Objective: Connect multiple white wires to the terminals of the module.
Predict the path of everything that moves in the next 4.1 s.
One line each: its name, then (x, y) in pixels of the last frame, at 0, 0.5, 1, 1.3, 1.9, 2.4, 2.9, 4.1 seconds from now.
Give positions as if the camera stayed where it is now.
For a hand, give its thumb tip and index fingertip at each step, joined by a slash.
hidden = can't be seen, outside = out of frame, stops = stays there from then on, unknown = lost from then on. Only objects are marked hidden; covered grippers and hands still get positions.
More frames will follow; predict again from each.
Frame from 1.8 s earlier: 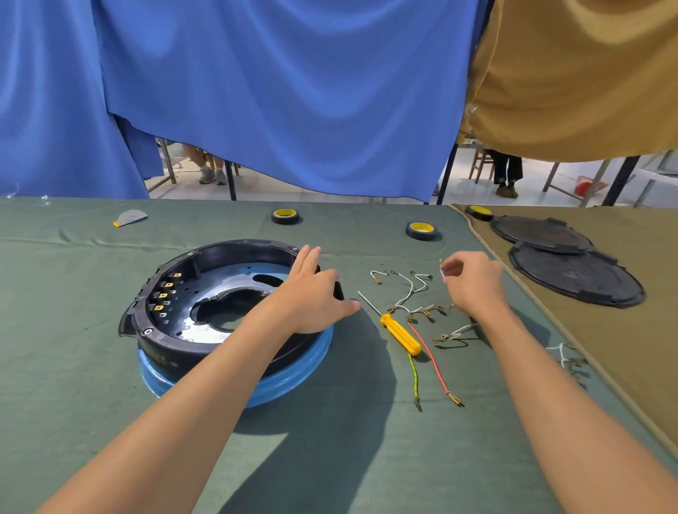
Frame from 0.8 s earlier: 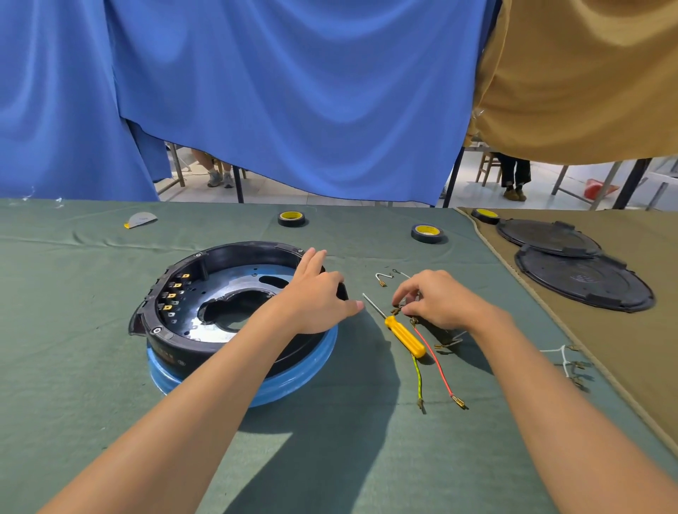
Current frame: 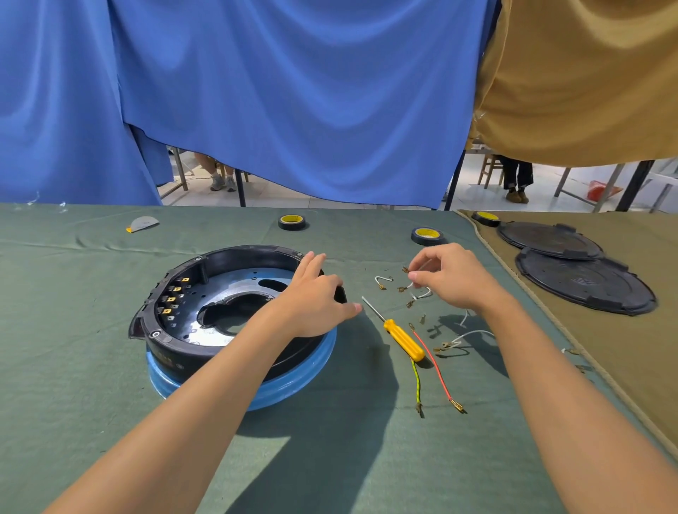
round black module with blue base: (240, 322) (240, 322) (240, 322) (240, 322) (240, 322) (259, 340) (262, 348) (262, 348)
branched white wire with brass connectors: (423, 291) (422, 283) (420, 301) (406, 312) (430, 307) stops
branched white wire with brass connectors: (479, 333) (479, 333) (479, 333) (479, 333) (478, 364) (494, 369) (373, 272) (251, 246)
left hand: (359, 301)/(341, 280) (359, 299)/(340, 277) (357, 296)/(342, 273) (333, 287)/(324, 287) (361, 342)/(337, 310) (380, 337)/(345, 326) (347, 293)/(348, 302) (183, 231)/(185, 247)
right hand: (407, 272)/(406, 273) (409, 258)/(405, 260) (412, 275)/(409, 283) (404, 286)/(403, 292) (481, 339)/(485, 349) (468, 297)/(453, 306) (398, 230)/(389, 246) (242, 212)/(228, 217)

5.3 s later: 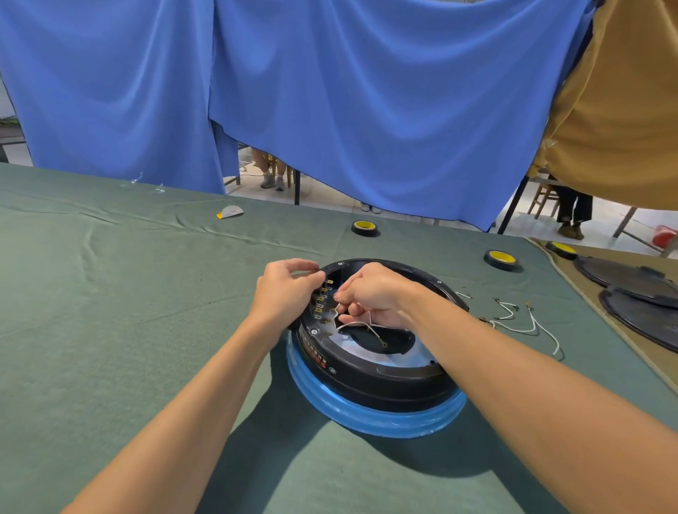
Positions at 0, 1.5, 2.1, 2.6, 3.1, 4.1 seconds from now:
right hand: (340, 301)/(332, 302) (338, 295)/(330, 293) (335, 298)/(336, 285) (332, 297)/(334, 284) (325, 305)/(326, 303) (332, 307)/(328, 303)

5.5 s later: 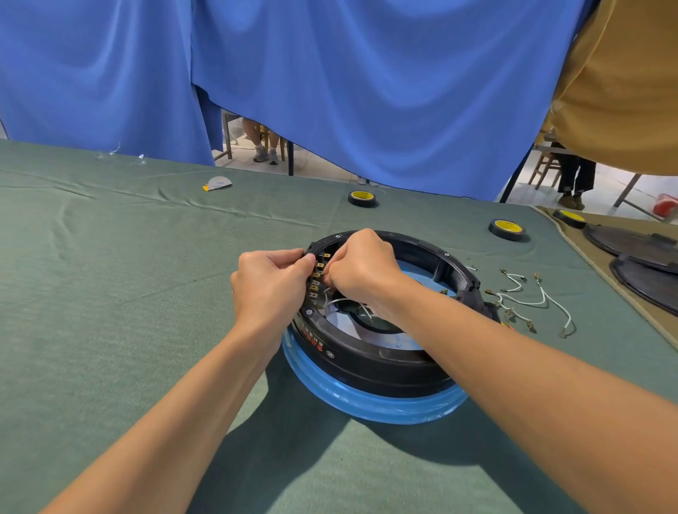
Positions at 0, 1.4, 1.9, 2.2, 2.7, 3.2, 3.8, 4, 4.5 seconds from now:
branched white wire with brass connectors: (347, 301) (347, 307) (347, 306) (344, 304) (344, 306) (346, 308) (360, 312) (363, 306) (363, 300)
right hand: (328, 268)/(327, 262) (322, 297)/(321, 292) (324, 289)/(325, 291) (323, 290)/(326, 290) (324, 288)/(323, 286) (324, 286)/(319, 286) (324, 284)/(314, 283) (323, 280)/(321, 280) (324, 277)/(325, 267)

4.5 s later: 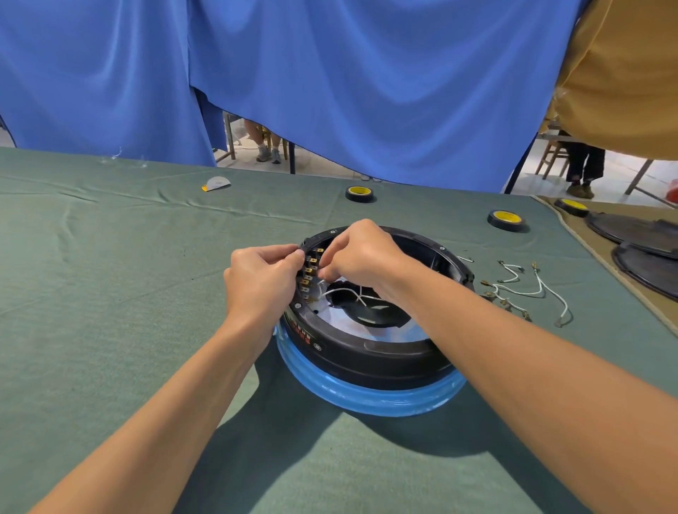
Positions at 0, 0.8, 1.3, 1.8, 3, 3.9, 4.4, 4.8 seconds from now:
left hand: (299, 252)/(301, 246) (298, 250)/(302, 245) (301, 251)/(305, 245) (298, 252)/(314, 250) (302, 252)/(315, 249) (298, 251)/(314, 249) (299, 250)/(303, 245) (299, 251)/(304, 245)
right hand: (316, 272)/(318, 263) (315, 274)/(316, 268) (326, 279)/(322, 274) (329, 272)/(325, 275) (329, 272)/(324, 277) (319, 266)/(330, 257) (318, 270)/(328, 249) (346, 249)/(347, 251)

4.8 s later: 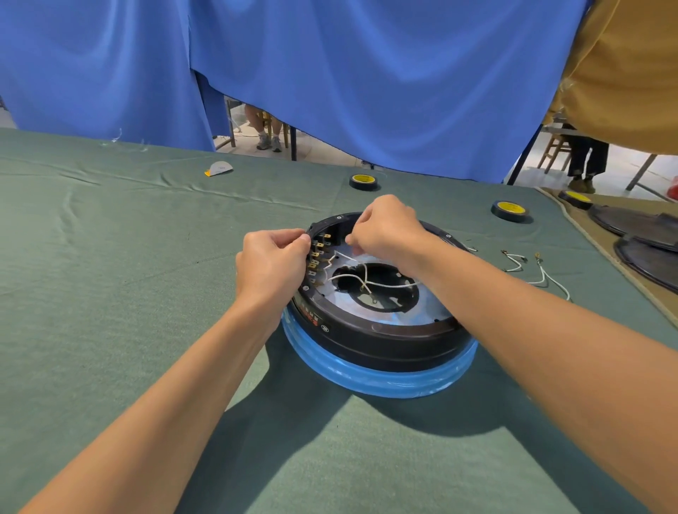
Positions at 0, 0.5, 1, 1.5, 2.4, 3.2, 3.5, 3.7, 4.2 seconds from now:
branched white wire with brass connectors: (362, 280) (361, 280) (364, 295) (430, 264) (428, 267) (429, 264) (429, 265) (429, 267) (434, 263)
left hand: (305, 235)/(310, 230) (306, 236)/(314, 230) (304, 235)/(309, 228) (305, 232)/(311, 228) (306, 232)/(325, 230) (305, 232)/(313, 228) (307, 231)/(315, 223) (307, 232)/(323, 227) (308, 232)/(313, 228)
right hand: (352, 235)/(353, 237) (340, 243)/(337, 242) (312, 280)/(317, 275) (319, 277)/(318, 274) (315, 274)/(317, 269) (313, 276)/(315, 268) (316, 273)/(316, 264) (319, 271)/(317, 264) (319, 277)/(311, 275)

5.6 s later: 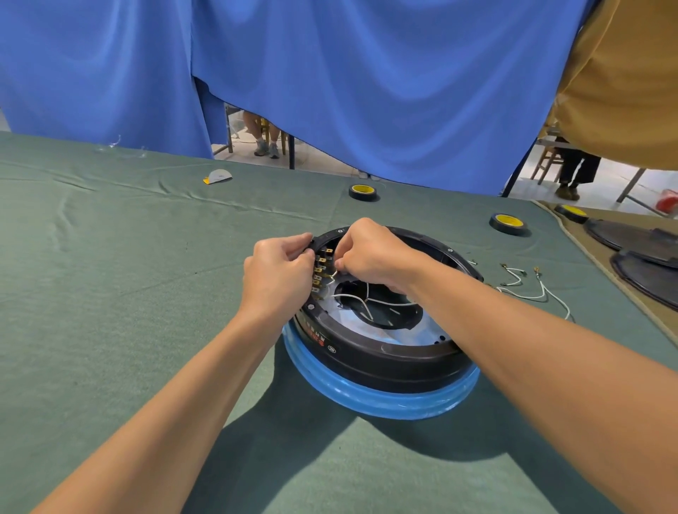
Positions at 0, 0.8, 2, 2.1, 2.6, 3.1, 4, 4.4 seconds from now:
round black module with blue base: (385, 318) (382, 316) (363, 311) stops
branched white wire with brass connectors: (532, 295) (532, 295) (532, 295) (532, 295) (515, 293) (527, 282) (513, 257) (493, 237)
branched white wire with brass connectors: (364, 300) (432, 282) (310, 268) stops
left hand: (306, 251)/(308, 234) (294, 257)/(301, 223) (504, 270)/(460, 235) (491, 272)/(456, 243) (485, 268)/(457, 245) (476, 265)/(453, 241) (488, 227)/(479, 236) (476, 227)/(478, 242)
right hand: (347, 262)/(338, 272) (324, 289)/(316, 290) (489, 286)/(483, 289) (491, 284)/(482, 288) (509, 289)/(500, 284) (533, 266)/(525, 265) (517, 249)/(513, 246) (494, 232)/(490, 223)

